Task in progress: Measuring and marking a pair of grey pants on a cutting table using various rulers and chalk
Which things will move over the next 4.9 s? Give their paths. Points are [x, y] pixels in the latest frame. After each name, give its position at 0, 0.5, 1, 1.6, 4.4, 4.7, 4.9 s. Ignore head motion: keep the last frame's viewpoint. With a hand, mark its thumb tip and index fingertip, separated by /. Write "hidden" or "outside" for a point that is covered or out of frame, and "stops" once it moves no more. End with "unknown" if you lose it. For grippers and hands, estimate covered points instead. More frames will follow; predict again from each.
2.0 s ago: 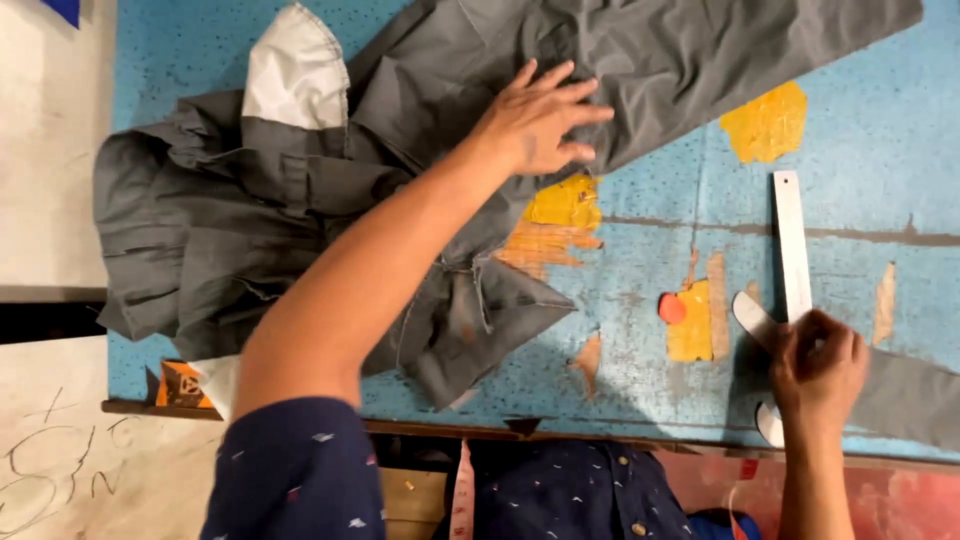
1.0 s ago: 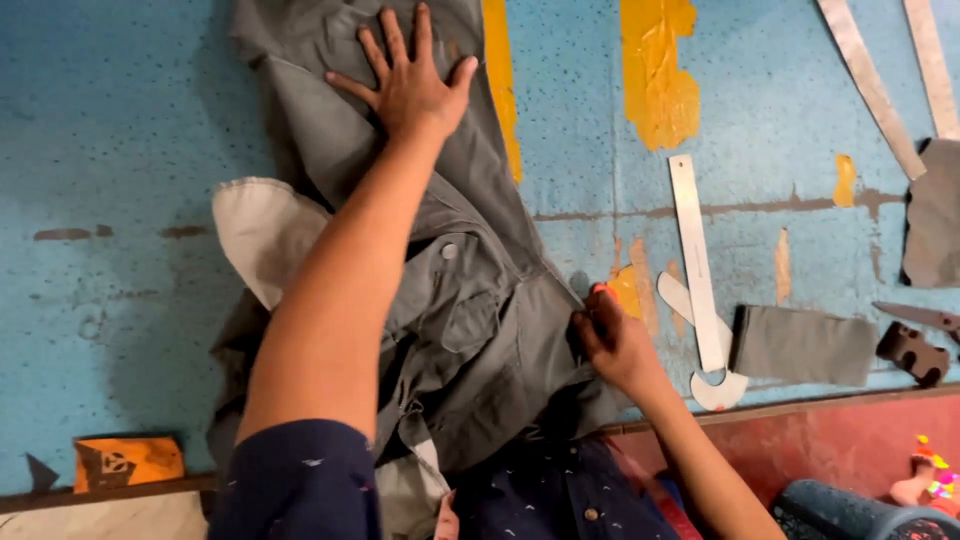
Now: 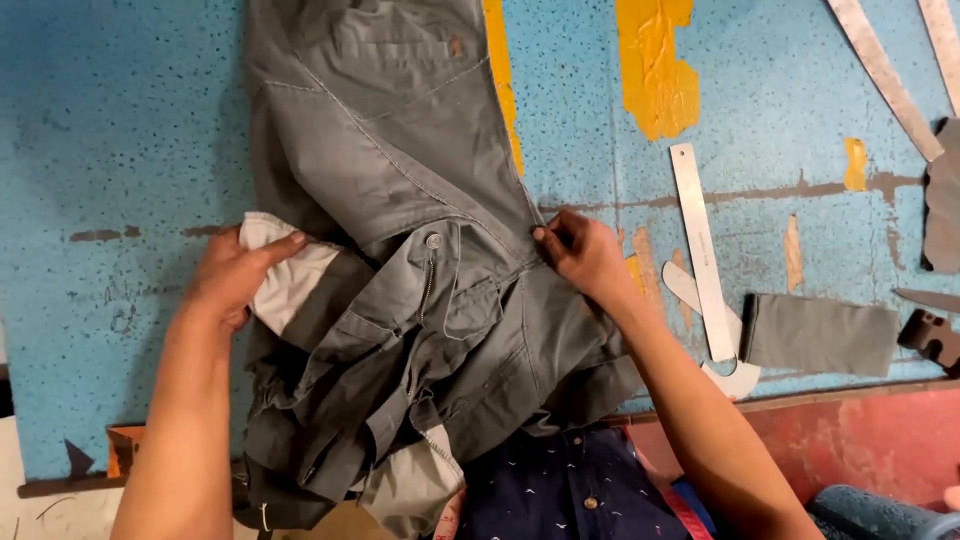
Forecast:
grey pants: [427, 247] [419, 246] [423, 248] [418, 248] [401, 227] stops
L-shaped metal square ruler: [943, 42] [943, 42] [943, 42] [943, 42] hidden outside outside
grey fabric scrap: [945, 202] [945, 202] [945, 202] [945, 202] hidden [730, 230] [580, 274]
left hand: [317, 240]/[290, 236] [296, 280]/[274, 245] [314, 365]/[312, 334] [340, 413]/[322, 409] [440, 89]/[431, 50] outside outside
right hand: [538, 234]/[549, 244] [533, 241]/[549, 243] [532, 244]/[550, 249] [549, 316]/[561, 314] unknown

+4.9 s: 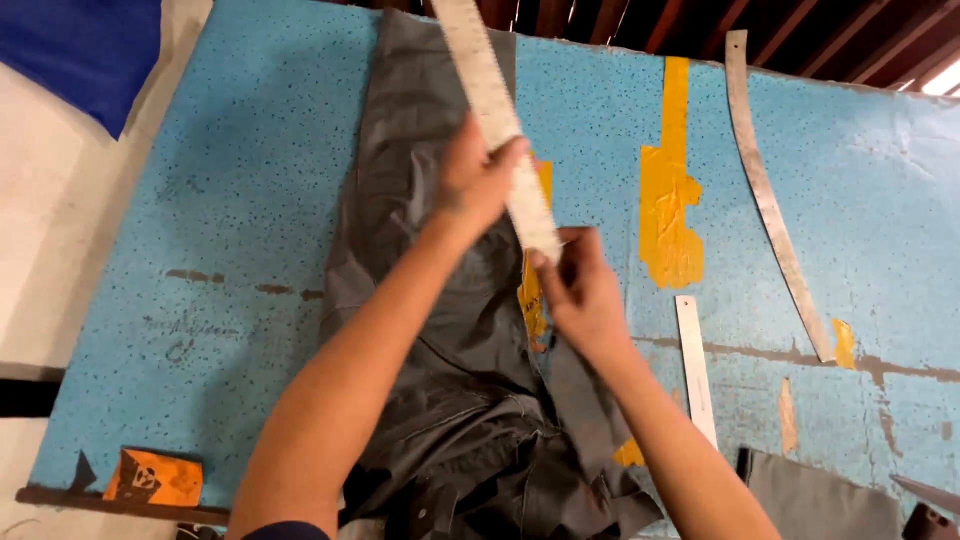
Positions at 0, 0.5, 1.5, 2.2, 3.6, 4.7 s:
L-shaped metal square ruler: [483, 83] [472, 174] [485, 178] [485, 183] [484, 194] [485, 171]
grey fabric scrap: [582, 405] [630, 380] stops
left hand: [553, 149]/[530, 120] [500, 159]/[489, 145] [480, 243]/[480, 225] [467, 249]/[460, 250] [500, 265]/[487, 196] [495, 239]/[488, 173]
right hand: [540, 260]/[557, 248] [538, 289]/[547, 264] [505, 281]/[511, 229] [501, 292]/[509, 231] [575, 372]/[577, 332] [695, 434]/[705, 406]

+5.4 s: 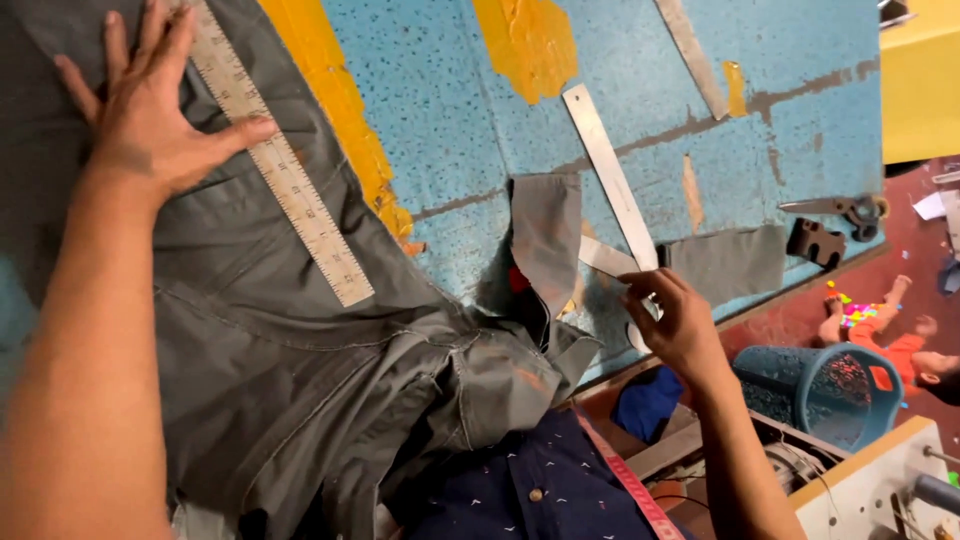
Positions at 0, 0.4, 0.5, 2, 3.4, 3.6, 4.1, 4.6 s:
L-shaped metal square ruler: [225, 75] [221, 59] [217, 56] outside [212, 30] [210, 25] outside outside
orange tailor's chalk: [518, 279] [523, 280] [524, 280] outside [284, 96] hidden hidden hidden
left hand: [268, 126]/[191, 3] [266, 124]/[186, 7] [263, 121]/[185, 9] [226, 85]/[169, 2] [221, 78]/[179, 8] [224, 76]/[183, 5] outside outside
right hand: [623, 297]/[618, 278] [530, 305]/[518, 271] [537, 304]/[527, 270] outside [280, 110]/[278, 103] [329, 196]/[328, 200] [333, 197]/[330, 193] [281, 210]/[315, 202]

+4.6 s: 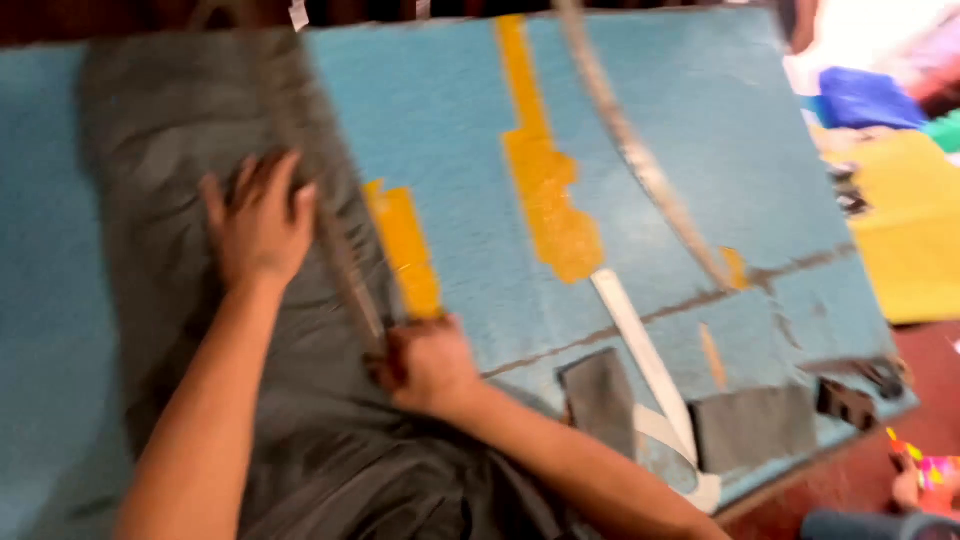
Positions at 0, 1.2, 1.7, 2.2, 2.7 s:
grey pants: [270, 337] [270, 337] [270, 337] [270, 337] [347, 457]
L-shaped metal square ruler: [307, 187] [823, 262] [803, 186] [793, 211] [793, 211]
right hand: [375, 364]/[401, 357] [808, 460]/[803, 469] [848, 361]/[856, 364] [712, 403]/[718, 400] [557, 478]/[557, 464]

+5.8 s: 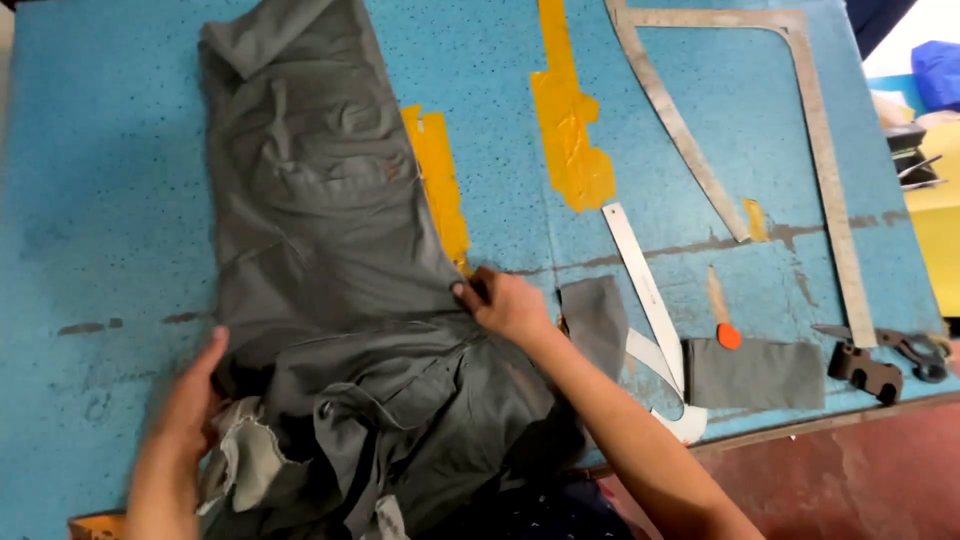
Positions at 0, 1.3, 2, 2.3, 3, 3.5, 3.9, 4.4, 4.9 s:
grey pants: [345, 300] [423, 222] [357, 289] stops
long curved metal ruler: [667, 112] [667, 112] [667, 112] [667, 112] [667, 112] [667, 112] [645, 103] [593, 175] [566, 176]
right hand: [460, 290]/[478, 292] [465, 301]/[457, 294] [468, 295]/[481, 293] [473, 302]/[486, 300] [474, 306]/[491, 291] [579, 256]/[589, 242] [709, 229]/[719, 215] [659, 305]/[668, 304] [822, 379]/[690, 368]

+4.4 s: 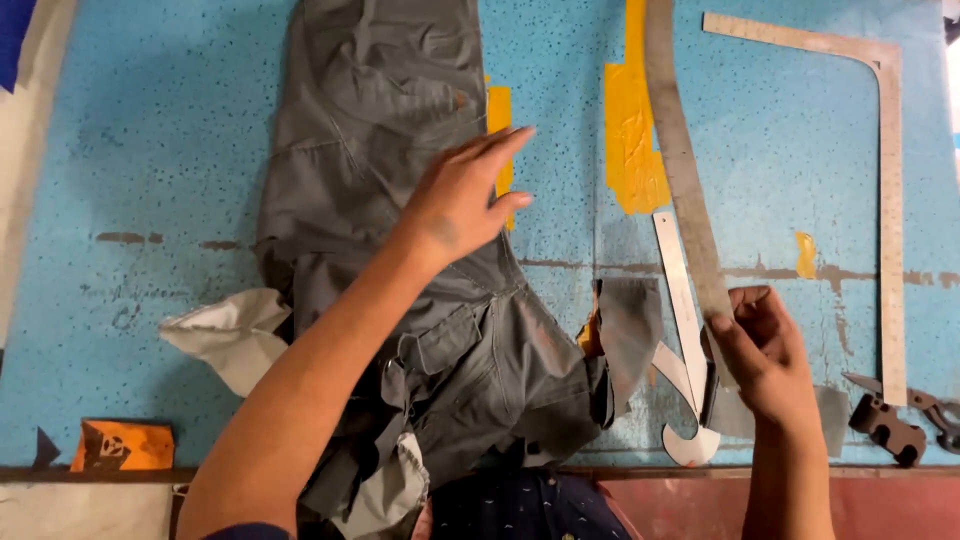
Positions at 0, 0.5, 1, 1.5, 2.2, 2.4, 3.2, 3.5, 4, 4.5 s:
long curved metal ruler: [682, 172] [692, 170] [457, 162] [469, 185] [495, 147] [493, 153] [479, 200] [482, 200] [483, 206] [479, 216]
left hand: [525, 199]/[528, 126] [638, 150]/[637, 163] [474, 130]/[463, 102] [465, 177]/[452, 139] [486, 229]/[457, 144] [488, 239]/[458, 138] stops
right hand: [718, 317]/[726, 317] [940, 415]/[796, 381] [498, 342]/[513, 282] [484, 338]/[502, 287] [497, 344]/[517, 293] [500, 344]/[519, 292] [510, 358]/[520, 312] [514, 360]/[522, 313] [627, 354]/[630, 317] [761, 381]/[771, 363]

